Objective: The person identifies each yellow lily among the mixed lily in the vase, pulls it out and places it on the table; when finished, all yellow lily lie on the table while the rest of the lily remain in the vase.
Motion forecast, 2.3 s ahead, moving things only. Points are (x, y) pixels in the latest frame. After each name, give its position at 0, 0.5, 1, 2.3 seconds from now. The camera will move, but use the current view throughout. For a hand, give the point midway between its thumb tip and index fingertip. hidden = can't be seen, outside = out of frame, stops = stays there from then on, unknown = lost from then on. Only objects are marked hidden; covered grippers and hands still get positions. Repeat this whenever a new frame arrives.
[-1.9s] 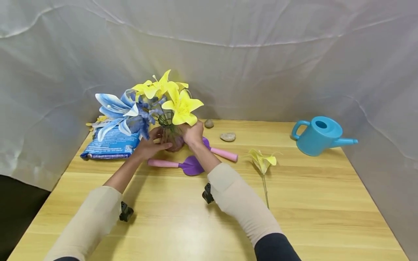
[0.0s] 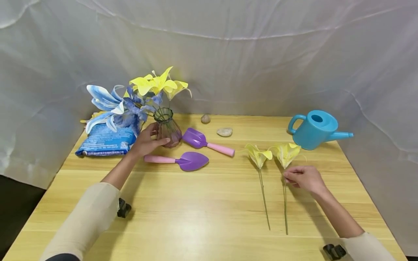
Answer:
yellow lily: (176, 88) (176, 88) (176, 88) (185, 83)
right hand: (286, 173) (283, 174) (207, 128) (175, 103)

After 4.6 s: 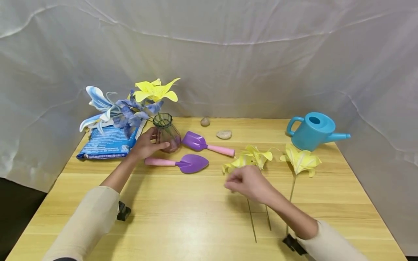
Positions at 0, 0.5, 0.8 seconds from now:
right hand: (226, 184) (168, 116) (161, 114)

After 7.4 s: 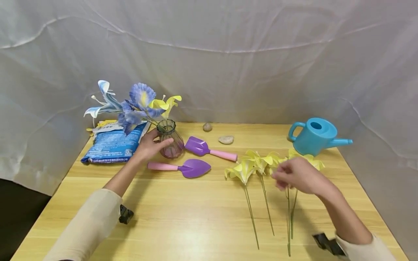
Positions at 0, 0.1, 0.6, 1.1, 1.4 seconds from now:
right hand: (273, 177) (253, 162) (177, 118) (167, 118) unknown

